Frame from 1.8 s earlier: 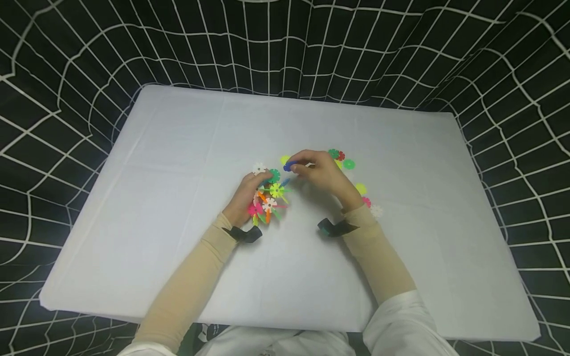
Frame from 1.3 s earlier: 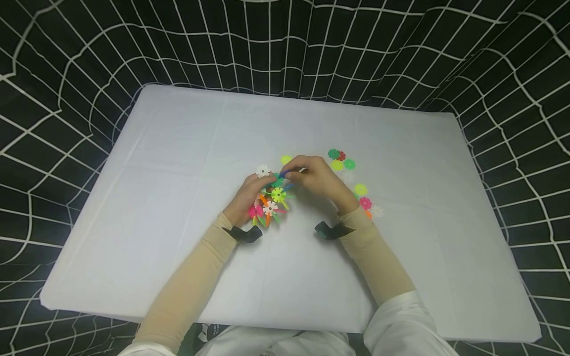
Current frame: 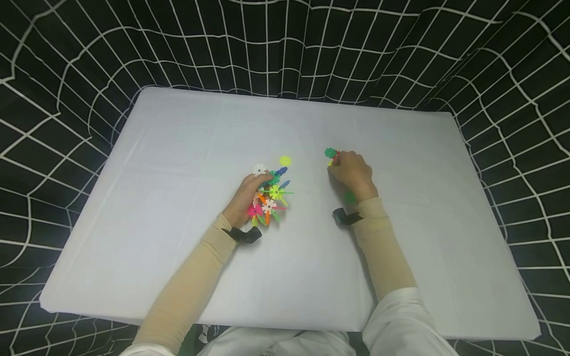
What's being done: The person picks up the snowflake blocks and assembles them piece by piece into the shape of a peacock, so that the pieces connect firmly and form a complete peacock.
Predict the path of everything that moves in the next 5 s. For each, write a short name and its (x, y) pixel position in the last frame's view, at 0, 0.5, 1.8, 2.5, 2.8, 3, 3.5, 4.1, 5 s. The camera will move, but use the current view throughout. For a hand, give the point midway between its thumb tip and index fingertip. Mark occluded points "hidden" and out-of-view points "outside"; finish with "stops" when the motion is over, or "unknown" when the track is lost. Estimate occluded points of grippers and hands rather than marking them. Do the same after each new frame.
yellow snowflake block: (330, 163) (328, 168) (285, 174) (279, 176) stops
right hand: (341, 166) (334, 170) (295, 176) (289, 178) (289, 182) (289, 180) (323, 157) (319, 159) (329, 155)

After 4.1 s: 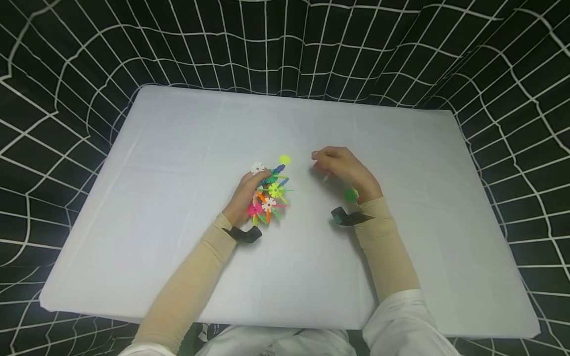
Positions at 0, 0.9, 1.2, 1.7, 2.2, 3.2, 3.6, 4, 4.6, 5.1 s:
blue snowflake block: (279, 169) (277, 170) (275, 169) (277, 170) (281, 172) hidden hidden (289, 183) (291, 180) (293, 178)
yellow snowflake block: (281, 177) (278, 178) (277, 177) (280, 178) (281, 180) (287, 189) (288, 192) (288, 191) (289, 188) hidden
light green snowflake block: hidden hidden hidden hidden (342, 160) (283, 174) (281, 180) (281, 182) (280, 179) (287, 174)
left hand: (275, 172) (274, 177) (272, 174) (273, 175) (275, 176) (281, 186) (281, 189) (283, 189) (280, 176) (273, 169)
right hand: (319, 158) (329, 154) (335, 152) (352, 156) (345, 160) (289, 170) (288, 174) (287, 178) (289, 174) (292, 167)

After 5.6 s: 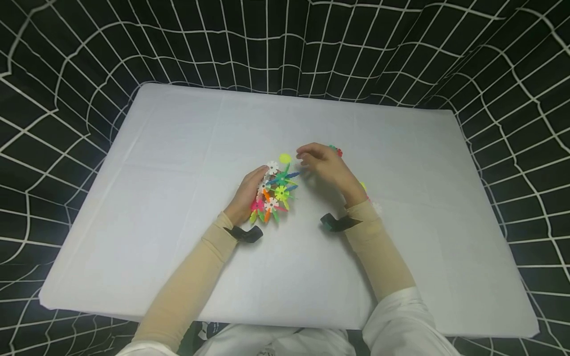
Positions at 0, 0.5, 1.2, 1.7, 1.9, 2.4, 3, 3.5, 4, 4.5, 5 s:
red snowflake block: (339, 152) (338, 153) (332, 158) (325, 164) (321, 170) (294, 162) (289, 171) (289, 173) (288, 171) (284, 167) (284, 166)
dark green snowflake block: (331, 147) (331, 147) (324, 153) (319, 157) stops
right hand: (306, 154) (344, 155) (340, 157) (331, 166) (327, 171) (299, 162) (293, 171) (296, 172) (293, 167) (306, 162) (291, 159)

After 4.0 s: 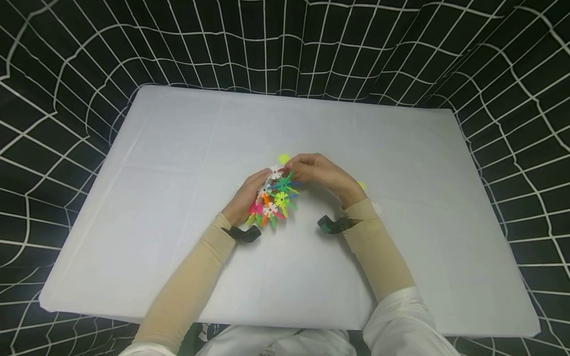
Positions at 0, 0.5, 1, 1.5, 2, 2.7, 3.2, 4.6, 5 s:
multicolored snowflake block assembly: (273, 198) (272, 195) (271, 196) (273, 196) (273, 196) (272, 198) (273, 193) (278, 182) (291, 184)
blue snowflake block: hidden (294, 180) (294, 181) (294, 182) hidden hidden hidden (291, 162) (301, 162)
red snowflake block: (287, 171) (283, 167) (282, 166) (285, 167) hidden hidden hidden (277, 155) (287, 157)
yellow snowflake block: (284, 158) (284, 158) (284, 158) (286, 156) (282, 162) (280, 166) (277, 160) (270, 152) (305, 145)
right hand: (292, 168) (305, 162) (290, 159) (292, 155) (289, 160) (286, 165) (284, 155) (287, 166) (300, 167)

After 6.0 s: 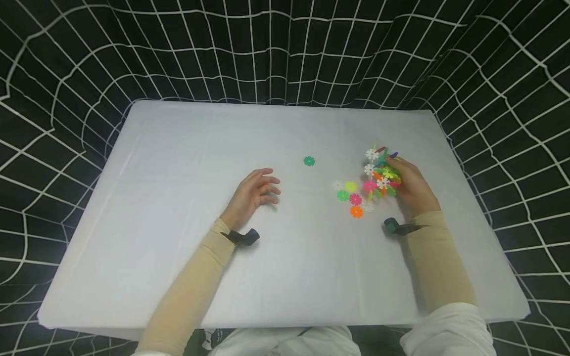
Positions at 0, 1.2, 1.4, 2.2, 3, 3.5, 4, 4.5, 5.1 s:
white snowflake block: (338, 185) (338, 185) (338, 185) hidden (311, 188) (294, 189) (292, 194) (289, 198) (288, 193)
orange snowflake block: hidden hidden hidden (263, 182) (267, 183) (273, 185) (279, 191) (282, 195) (278, 190)
left hand: (272, 172) (273, 173) (273, 174) (256, 168) (271, 181) (279, 186) (283, 195) (286, 200) (282, 192)
right hand: (392, 160) (398, 157) (393, 150) (343, 185) (313, 190) (297, 194) (295, 198) (294, 201) (342, 186)

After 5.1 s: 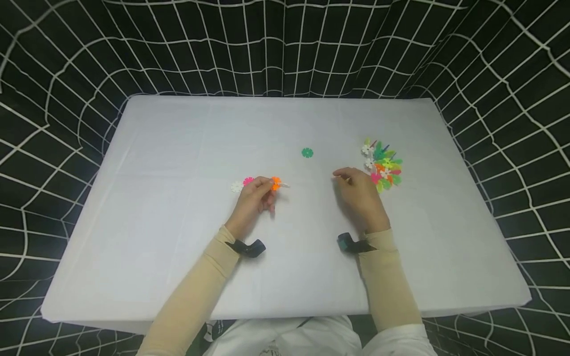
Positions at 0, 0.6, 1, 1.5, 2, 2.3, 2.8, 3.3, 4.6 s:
white snowflake block: (285, 186) (282, 175) (279, 170) (288, 176) (287, 176) (284, 174) stops
light green snowflake block: (342, 186) (342, 185) (296, 184) (289, 190) stops
yellow snowflake block: (348, 177) (348, 177) (348, 177) (348, 177) (348, 177) (348, 177) (345, 178) (304, 185) (296, 187)
right hand: (340, 178) (346, 187) (304, 190) (297, 196) (292, 198) (316, 181) (354, 178) (311, 185) (300, 190)

